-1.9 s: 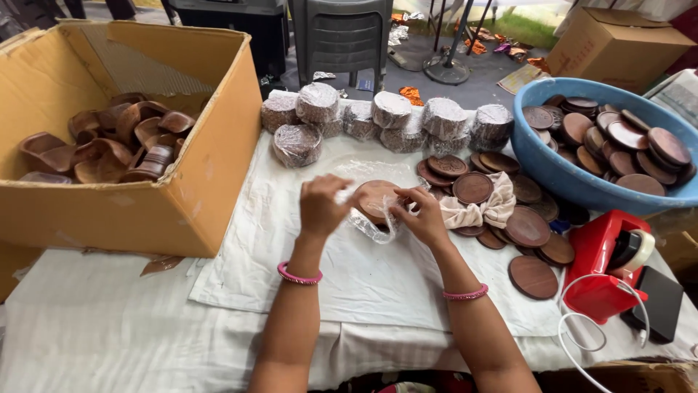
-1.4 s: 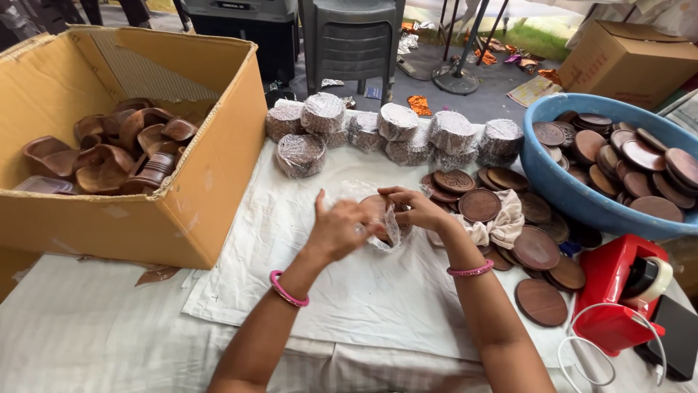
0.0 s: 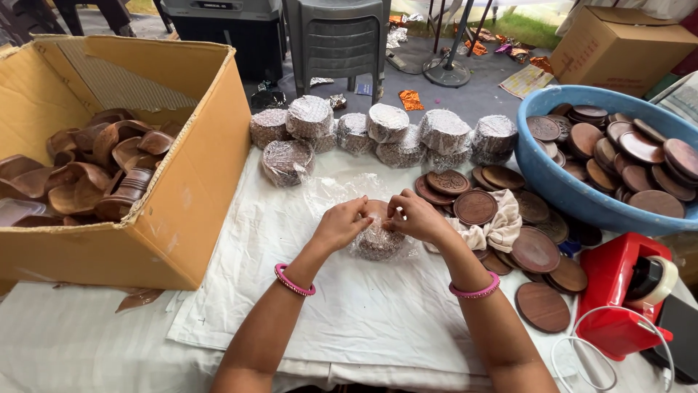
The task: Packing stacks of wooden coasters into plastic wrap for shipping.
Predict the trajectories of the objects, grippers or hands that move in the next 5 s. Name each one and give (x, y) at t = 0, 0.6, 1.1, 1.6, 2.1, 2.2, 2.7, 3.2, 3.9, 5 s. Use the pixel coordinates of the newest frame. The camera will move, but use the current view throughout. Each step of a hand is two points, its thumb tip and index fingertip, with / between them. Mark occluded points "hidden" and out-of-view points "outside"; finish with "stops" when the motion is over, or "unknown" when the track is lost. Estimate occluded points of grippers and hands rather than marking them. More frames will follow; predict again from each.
clear plastic wrap: (371, 221) (369, 218) (370, 217) (361, 222) (358, 224) (357, 223) (360, 221) (370, 220) (373, 209) (370, 210)
left hand: (372, 220)/(366, 207) (377, 232)/(366, 198) (367, 215)/(361, 214) (321, 234)/(314, 226) (315, 211)/(309, 213) (313, 201)/(313, 207) (319, 226)/(316, 234) (365, 214)/(358, 214) (386, 248)/(381, 220) (370, 231)/(371, 202)
right hand: (384, 225)/(391, 215) (384, 221)/(388, 217) (376, 213)/(387, 212) (378, 217)/(389, 216) (377, 219)/(390, 217) (377, 219)/(390, 217) (375, 218)/(387, 216) (376, 219)/(387, 214) (384, 214)/(386, 213) (378, 228)/(383, 218)

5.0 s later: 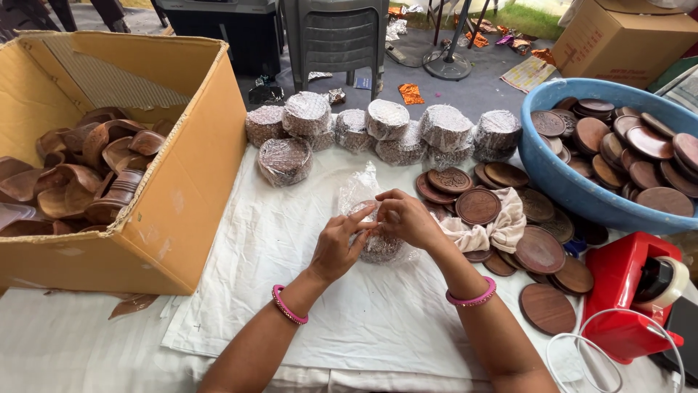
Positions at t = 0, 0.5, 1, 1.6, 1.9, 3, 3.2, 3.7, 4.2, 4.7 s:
left hand: (368, 234)/(370, 204) (365, 231)/(355, 197) (368, 231)/(361, 201) (367, 237)/(371, 215) (371, 238)/(376, 224) (370, 239)/(374, 219) (371, 241)/(377, 226) (393, 245)/(372, 232) (384, 237)/(372, 232) (394, 242)/(374, 233)
right hand: (377, 230)/(382, 219) (376, 237)/(375, 228) (376, 228)/(375, 223) (407, 195)/(409, 185) (396, 228)/(414, 197) (382, 204)/(377, 191) (387, 203)/(384, 188) (394, 238)/(394, 235) (397, 231)/(399, 224) (399, 231)/(404, 222)

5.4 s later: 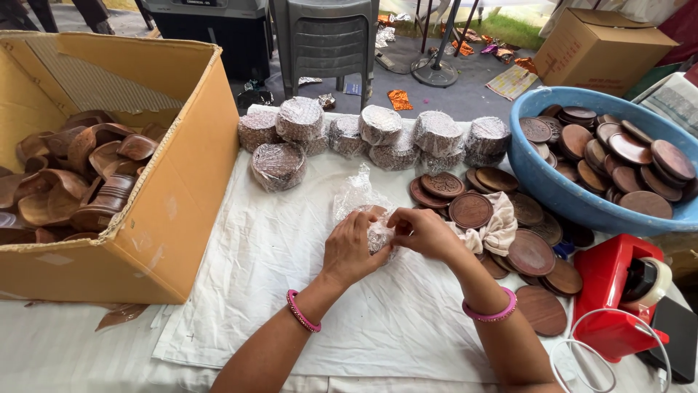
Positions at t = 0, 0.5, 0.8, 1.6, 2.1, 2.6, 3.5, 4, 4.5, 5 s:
left hand: (388, 246)/(372, 221) (387, 246)/(372, 222) (386, 245)/(370, 223) (388, 245)/(371, 237) (385, 242)/(372, 235) (380, 241)/(369, 228) (368, 236)/(368, 205) (373, 233)/(368, 229) stops
right hand: (394, 239)/(394, 226) (415, 223)/(414, 222) (416, 245)/(420, 203) (393, 228)/(396, 222) (389, 229)/(395, 223) (382, 219)/(386, 223) (375, 240)/(370, 225) (390, 228)/(391, 213) (391, 212)/(396, 200) (385, 224)/(388, 211)

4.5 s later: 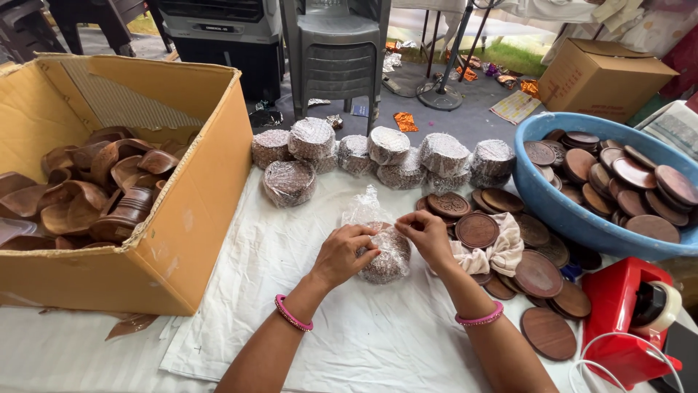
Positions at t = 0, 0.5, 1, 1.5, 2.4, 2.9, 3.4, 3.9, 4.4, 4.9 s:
clear plastic wrap: (378, 235) (374, 234) (379, 236) (376, 233) (374, 234) (374, 234) (380, 236) (379, 245) (376, 250) (371, 249)
left hand: (377, 252)/(369, 252) (377, 254)/(373, 248) (377, 251)/(378, 234) (376, 251)/(371, 245) (376, 251)/(382, 235) (377, 252)/(384, 242) (375, 249)/(380, 242) (373, 252)/(377, 245) (372, 251)/(373, 245) (371, 250)/(360, 214)
right hand: (394, 230)/(400, 219) (388, 241)/(392, 230) (391, 234)/(398, 225) (389, 243)/(387, 237) (392, 260)/(395, 250) (369, 219)/(384, 218) (360, 219)/(356, 204) (375, 230)/(369, 217) (387, 243)/(374, 230) (383, 253)/(373, 237)

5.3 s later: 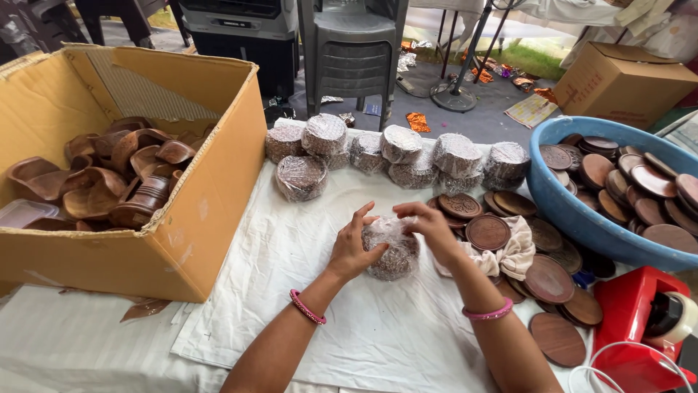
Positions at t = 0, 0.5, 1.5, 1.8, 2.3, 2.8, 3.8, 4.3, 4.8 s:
left hand: (387, 247)/(370, 202) (386, 249)/(363, 196) (389, 248)/(367, 209) (388, 247)/(368, 211) (388, 247)/(368, 210) (388, 246)/(368, 215) (387, 244)/(386, 217) (388, 246)/(387, 223) (387, 246)/(384, 216)
right hand: (402, 220)/(396, 211) (386, 233)/(386, 225) (392, 207)/(394, 204) (419, 202)/(416, 189) (388, 219)/(392, 217) (415, 225)/(413, 202) (403, 223)/(396, 216) (410, 215)/(406, 199) (386, 222)/(398, 187)

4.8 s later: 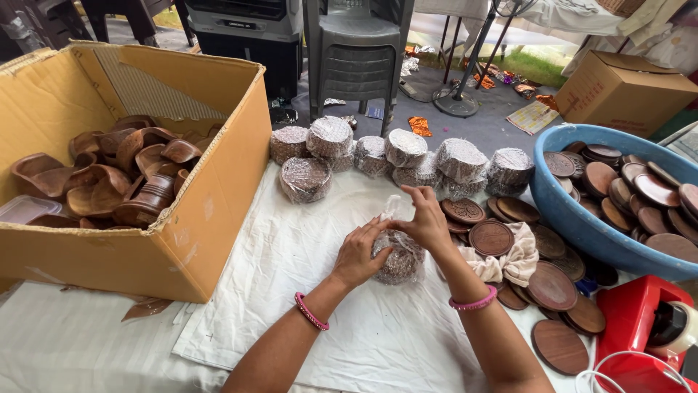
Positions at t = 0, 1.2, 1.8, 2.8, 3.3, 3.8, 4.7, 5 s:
left hand: (390, 249)/(387, 218) (389, 251)/(372, 201) (391, 249)/(379, 206) (387, 249)/(386, 248) (386, 245)/(384, 246) (382, 259)/(381, 255) (382, 256)/(381, 254) (385, 250)/(379, 248)
right hand: (389, 224)/(402, 189) (401, 241)/(404, 236) (397, 257)/(389, 245) (390, 255)/(397, 250) (395, 255)/(400, 251) (395, 258)/(396, 249) (396, 263)/(391, 255) (398, 266)/(391, 258)

